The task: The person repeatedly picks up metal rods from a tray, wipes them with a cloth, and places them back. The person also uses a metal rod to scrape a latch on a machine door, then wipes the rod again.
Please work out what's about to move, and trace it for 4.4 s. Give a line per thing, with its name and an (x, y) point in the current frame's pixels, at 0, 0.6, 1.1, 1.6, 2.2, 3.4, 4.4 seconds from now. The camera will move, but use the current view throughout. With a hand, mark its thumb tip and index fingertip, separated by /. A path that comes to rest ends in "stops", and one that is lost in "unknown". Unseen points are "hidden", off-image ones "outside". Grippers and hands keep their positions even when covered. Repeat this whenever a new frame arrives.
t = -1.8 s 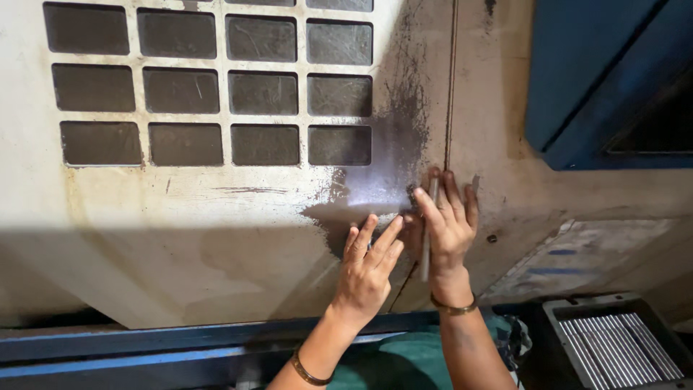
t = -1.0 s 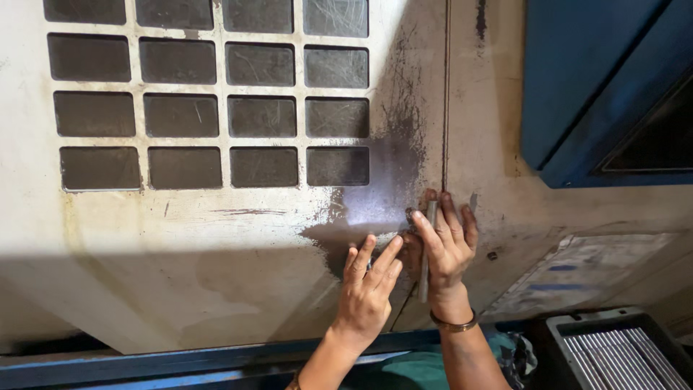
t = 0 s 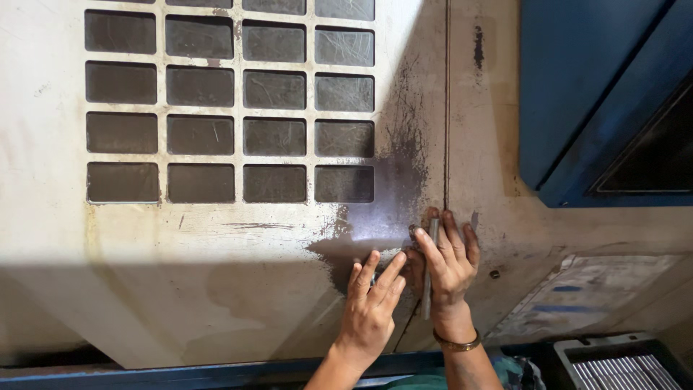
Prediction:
dull grey metal rod: (430, 269) (429, 267) (428, 269) (431, 269) (429, 271) (442, 270) (446, 281)
left hand: (391, 292)/(403, 278) (390, 293)/(402, 278) (395, 292)/(403, 275) (391, 295)/(404, 279) (392, 295)/(404, 280) (386, 294)/(404, 275) (400, 303)/(406, 286)
right hand: (410, 245)/(421, 228) (409, 244)/(420, 228) (410, 243)/(420, 228) (413, 244)/(421, 229) (414, 245)/(421, 230) (424, 253)/(430, 236) (430, 267)/(436, 253)

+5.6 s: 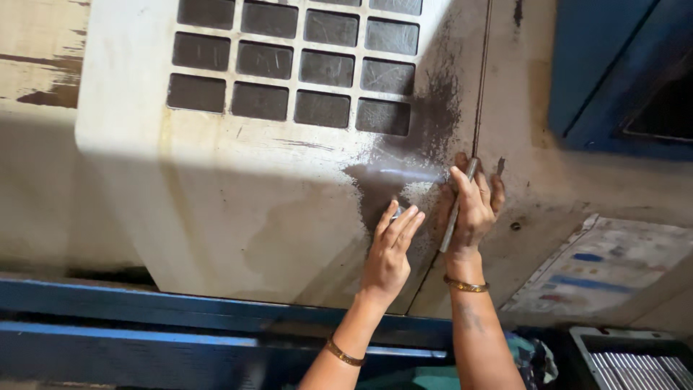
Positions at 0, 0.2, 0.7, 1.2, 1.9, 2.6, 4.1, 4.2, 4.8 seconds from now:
left hand: (400, 237)/(422, 214) (400, 240)/(420, 218) (399, 243)/(417, 219) (398, 245)/(418, 224) (401, 245)/(418, 230) (399, 246)/(418, 233) (398, 252)/(421, 236) (398, 252)/(421, 238) (407, 255)/(415, 250)

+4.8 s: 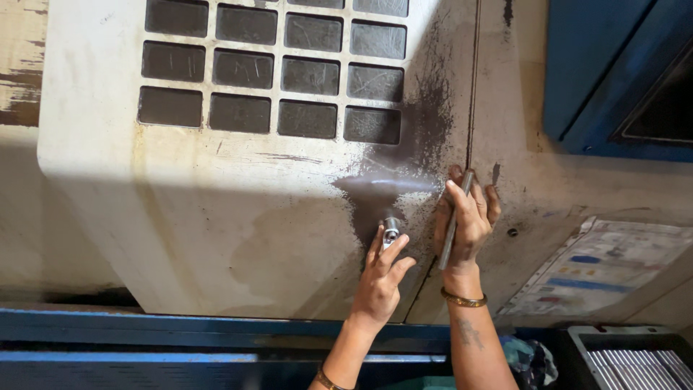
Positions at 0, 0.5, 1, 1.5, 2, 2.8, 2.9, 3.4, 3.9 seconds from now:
dull grey metal rod: (456, 220) (456, 221) (455, 222) (454, 222) (466, 219) (442, 145) stops
left hand: (403, 266)/(412, 260) (401, 268)/(408, 266) (399, 269)/(408, 270) (394, 271)/(409, 261) (397, 248)/(416, 216) (397, 136)/(401, 90) (395, 137)/(398, 90) (396, 129)/(389, 88) (398, 122)/(387, 95)
right hand: (446, 195)/(449, 182) (446, 196)/(449, 183) (446, 197)/(449, 184) (446, 198)/(448, 186) (447, 196)/(453, 178) (417, 141)/(430, 108) stops

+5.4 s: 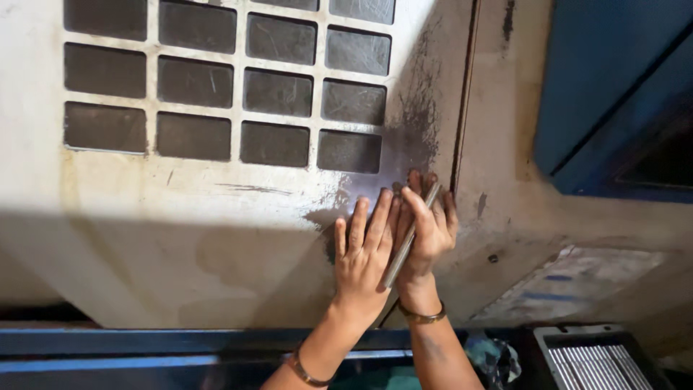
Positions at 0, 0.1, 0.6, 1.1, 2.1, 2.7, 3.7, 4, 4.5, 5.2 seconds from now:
white sliding machine door with grid window: (235, 165) (233, 162) (188, 163) (120, 169) (27, 193) outside stops
dull grey metal rod: (412, 235) (408, 234) (369, 233) (325, 250) (401, 245) (320, 169) (290, 152) (279, 147) (266, 143) (269, 146)
shiny machined metal rod: hidden hidden hidden hidden hidden (270, 143) (271, 166) (263, 167) (269, 160) (267, 161)
left hand: (393, 242)/(394, 203) (392, 241)/(391, 203) (354, 243)/(348, 205) (314, 250)/(304, 208) (222, 236)/(224, 202) (155, 238)/(150, 202) (149, 237)/(146, 200) (147, 240)/(143, 202) (149, 235)/(147, 197) (151, 233)/(149, 197)
right hand: (407, 198)/(407, 190) (403, 198)/(404, 190) (361, 199)/(362, 190) (319, 213)/(314, 196) (396, 234)/(347, 206) (314, 142)/(302, 138) (316, 140)/(289, 143) (282, 128)/(261, 148) (257, 155)/(294, 142) (248, 168)/(288, 141)

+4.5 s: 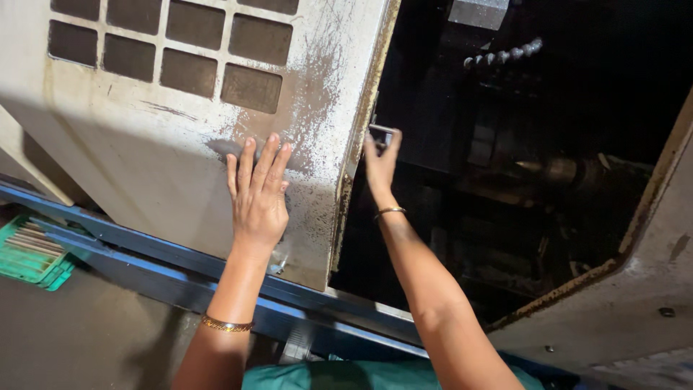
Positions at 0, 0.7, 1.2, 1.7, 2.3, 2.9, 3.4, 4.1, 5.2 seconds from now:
white sliding machine door with grid window: (119, 90) (119, 90) (119, 90) (119, 90) (252, 134) (268, 147) (311, 148) (365, 149) (360, 145)
dull grey metal rod: (381, 129) (383, 130) (385, 132) (397, 132) (397, 132) hidden hidden hidden hidden
shiny machined metal rod: (380, 146) (378, 145) (379, 147) (407, 177) outside outside outside (554, 342) (515, 323)
left hand: (282, 181)/(287, 147) (283, 180)/(289, 148) (285, 182)/(289, 150) (296, 178)/(299, 147) (293, 195)/(290, 158) (328, 219)/(324, 183) (422, 251)/(439, 219) (488, 289)/(509, 254) (478, 347)/(484, 360)
right hand: (370, 139)/(406, 132) (361, 148)/(401, 129) (361, 150)/(400, 132) (397, 179)/(412, 160) outside outside outside (549, 333)/(552, 301) (534, 315)/(519, 281)

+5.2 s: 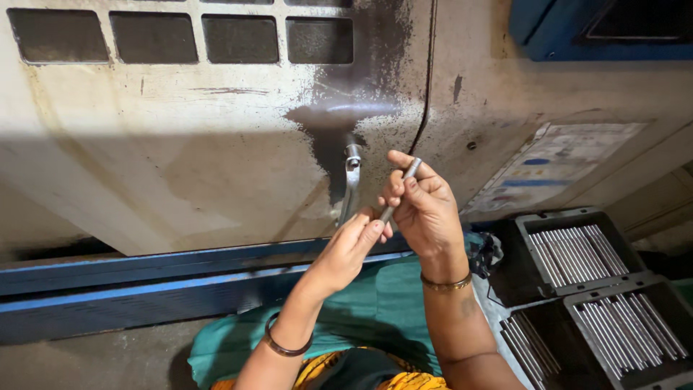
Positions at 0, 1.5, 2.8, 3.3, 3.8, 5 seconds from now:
shiny machined metal rod: (400, 191) (613, 312) (413, 244) (413, 242) (432, 238) (491, 269)
left hand: (378, 224)/(386, 233) (361, 218)/(368, 209) (422, 240)/(418, 228) (417, 235)/(420, 227) (437, 237)/(442, 230) (495, 271)/(504, 266)
right hand: (411, 177)/(394, 155) (538, 266)/(518, 242) (397, 244)/(395, 237) (404, 237)/(402, 234) (428, 242)/(425, 231) (485, 275)/(495, 280)

